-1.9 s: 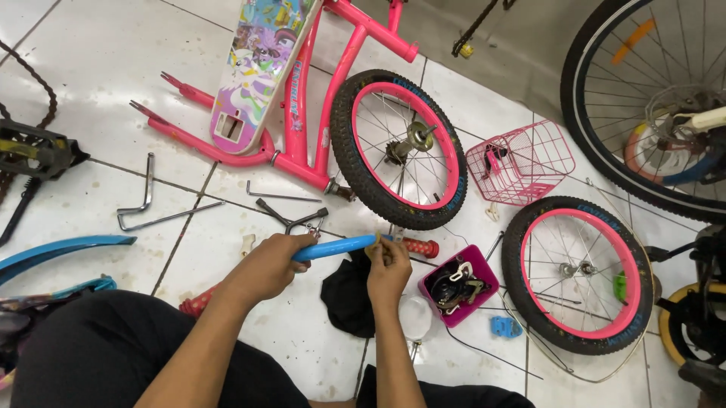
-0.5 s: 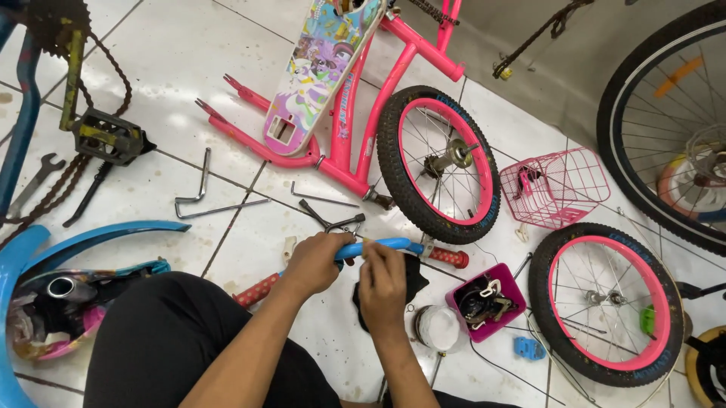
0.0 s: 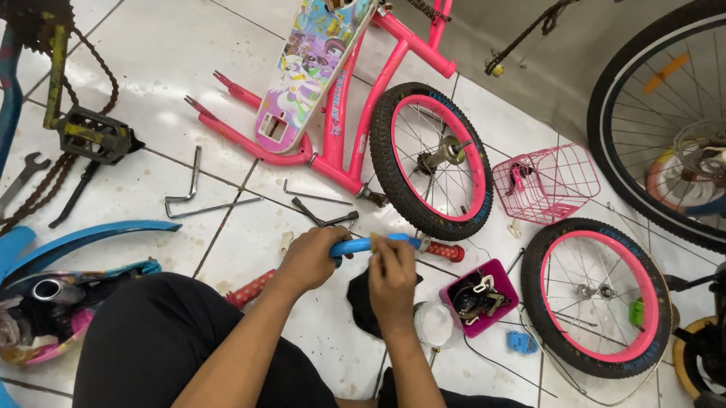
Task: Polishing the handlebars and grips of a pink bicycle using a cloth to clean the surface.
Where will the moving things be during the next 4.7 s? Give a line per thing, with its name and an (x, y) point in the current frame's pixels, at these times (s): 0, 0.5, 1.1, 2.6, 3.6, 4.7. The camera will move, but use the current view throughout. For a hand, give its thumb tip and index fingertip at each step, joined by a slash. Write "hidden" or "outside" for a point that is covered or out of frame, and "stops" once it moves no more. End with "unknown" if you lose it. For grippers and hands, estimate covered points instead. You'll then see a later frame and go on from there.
blue handlebar with red grips: (343, 248) (347, 244) (348, 251) (353, 256) (357, 268) (364, 263)
small yellow sponge: (375, 241) (391, 235) (361, 243) hidden (416, 266) (378, 257)
left hand: (330, 264)/(348, 241) (340, 262)/(355, 246) (343, 267)/(356, 247) (338, 269)/(359, 256) (348, 282)/(348, 264) (363, 286)/(361, 245)
right hand: (377, 249)/(373, 241) (390, 242)/(386, 233) (360, 255)/(353, 247) (383, 274)/(374, 245) (426, 274)/(424, 265) (370, 281)/(369, 264)

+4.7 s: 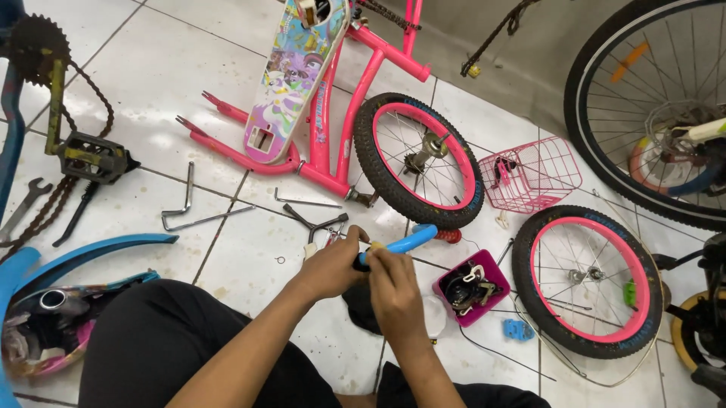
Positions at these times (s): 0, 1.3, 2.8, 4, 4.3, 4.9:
blue handlebar with red grips: (365, 258) (368, 254) (381, 275) (355, 284) (349, 292) (374, 297)
small yellow sponge: (377, 247) (426, 227) hidden hidden (388, 270) (401, 247)
left hand: (365, 280)/(361, 241) (376, 277)/(367, 253) (344, 257)/(353, 251) (301, 263)/(319, 258) (291, 259)/(310, 264) (363, 309)/(352, 272)
right hand: (371, 271)/(368, 254) (427, 237)/(423, 229) (439, 258)/(428, 258) (404, 253)/(394, 264) (406, 257)/(392, 263) (413, 243)/(399, 247)

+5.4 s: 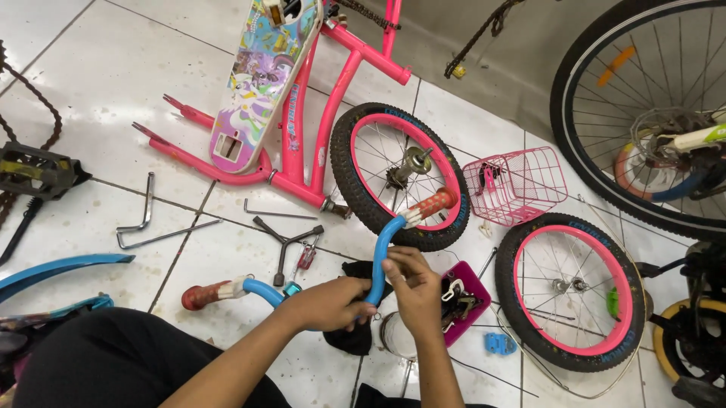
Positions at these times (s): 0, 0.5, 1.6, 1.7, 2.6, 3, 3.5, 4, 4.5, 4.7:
blue handlebar with red grips: (335, 315) (329, 303) stops
small yellow sponge: (377, 247) (386, 227) (399, 221) (400, 221) (377, 251) (383, 245) (375, 259) hidden hidden hidden
left hand: (367, 311)/(364, 315) (355, 300)/(350, 305) (348, 298)/(346, 299) (348, 298)/(346, 301) (344, 297)/(348, 293) (349, 297)/(348, 297) (350, 296)/(346, 296) (356, 296)/(348, 301) stops
right hand: (384, 266)/(382, 258) (384, 248)/(388, 229) (384, 263)/(378, 229) (394, 255)/(391, 219) (371, 276)/(365, 247) (381, 274)/(365, 238) (378, 282)/(361, 253) (399, 257)/(387, 220) (397, 260)/(389, 220) (384, 271)/(372, 239)

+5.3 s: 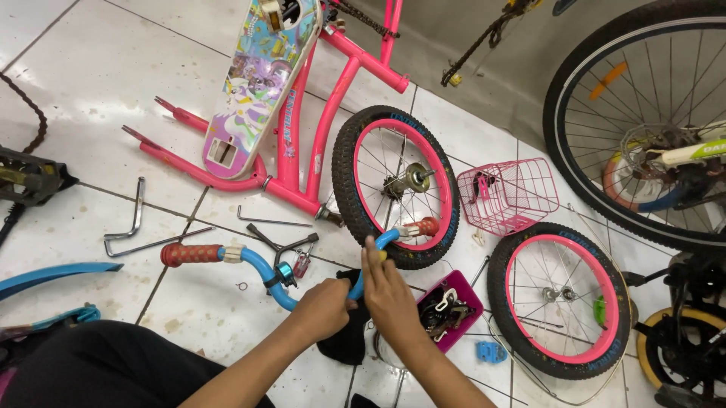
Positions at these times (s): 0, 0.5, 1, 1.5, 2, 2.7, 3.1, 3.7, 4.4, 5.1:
small yellow sponge: (381, 256) (369, 269) (389, 237) hidden hidden (362, 277) (367, 277) (375, 277) (389, 265) (406, 251)
left hand: (348, 305)/(342, 310) (337, 303)/(338, 303) (345, 306)/(342, 311) (346, 306)/(342, 310) (344, 307)/(341, 305) (341, 302)/(341, 301) (345, 303)/(339, 307) (344, 305)/(341, 304) (271, 270)/(238, 281) (301, 310)/(286, 312)
right hand: (380, 278)/(367, 247) (362, 293)/(356, 265) (386, 266)/(382, 231) (384, 263)/(383, 229) (363, 285)/(357, 261) (359, 300)/(353, 282) (383, 266)/(376, 236) (355, 272)/(363, 282) (361, 265)/(365, 256) (405, 264)/(408, 244)

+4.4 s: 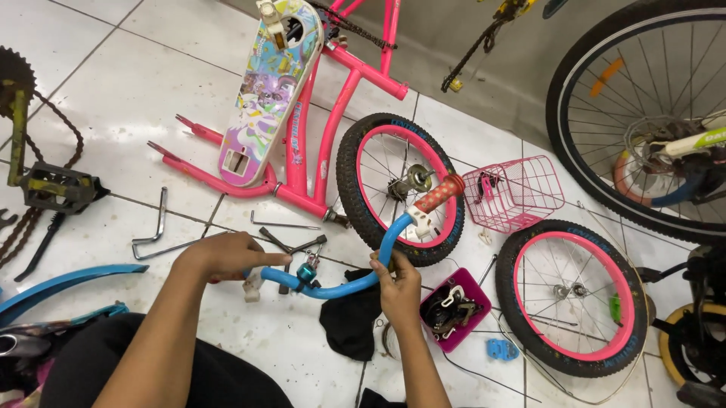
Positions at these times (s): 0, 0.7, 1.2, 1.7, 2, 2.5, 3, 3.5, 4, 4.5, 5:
blue handlebar with red grips: (331, 292) (345, 294) (347, 293) (349, 298) (350, 295) (351, 295) (357, 293) (354, 293) (364, 294) stops
small yellow sponge: (398, 259) (413, 244) (398, 236) (381, 263) (373, 268) (365, 280) (346, 297) (366, 286) (351, 298) (382, 278) (381, 272)
left hand: (286, 264)/(257, 276) (316, 303)/(302, 306) (320, 310)/(302, 310) (328, 302)/(305, 304) (325, 304)/(304, 296) (328, 303)/(306, 293) (328, 303)/(308, 291) (332, 301)/(312, 287) (332, 297)/(316, 289) stops
right hand: (372, 260)/(375, 252) (412, 256)/(415, 237) (395, 252)/(388, 242) (380, 278)/(371, 273) (374, 280)/(369, 272) (365, 296)/(363, 290) (344, 313)/(343, 308) (364, 300)/(365, 298) (344, 314)/(344, 311) (382, 292)/(381, 287) (382, 286)/(380, 282)

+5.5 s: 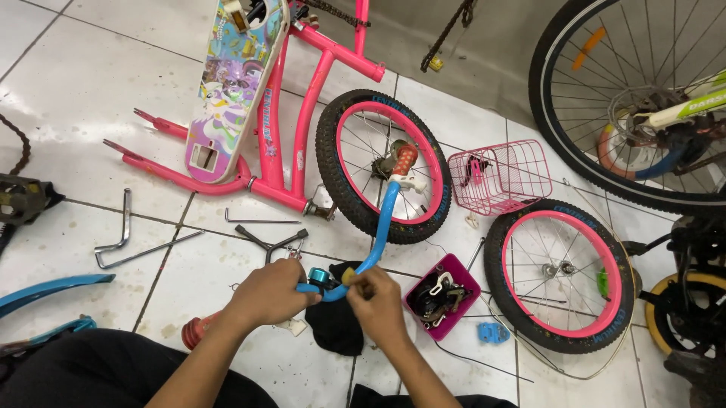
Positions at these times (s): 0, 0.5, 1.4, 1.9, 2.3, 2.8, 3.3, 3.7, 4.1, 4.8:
small yellow sponge: (349, 277) (367, 265) (336, 287) (338, 293) (334, 296) (348, 286) (337, 295) (375, 276) (361, 273) (363, 273)
left hand: (313, 300)/(295, 295) (312, 295)/(293, 300) (313, 302)/(296, 294) (314, 302)/(298, 292) (317, 302)/(300, 292) (317, 301)/(302, 291) (316, 301)/(300, 293) (320, 302)/(301, 299) (305, 325)/(302, 313) (303, 317)/(284, 308)
right hand: (352, 291)/(349, 287) (369, 276)/(369, 273) (342, 298)/(352, 292) (340, 307)/(348, 302) (335, 309)/(345, 301) (348, 299)/(354, 295) (334, 307)/(342, 297) (373, 286)/(379, 272) (355, 281)/(359, 265) (359, 279)/(363, 267)

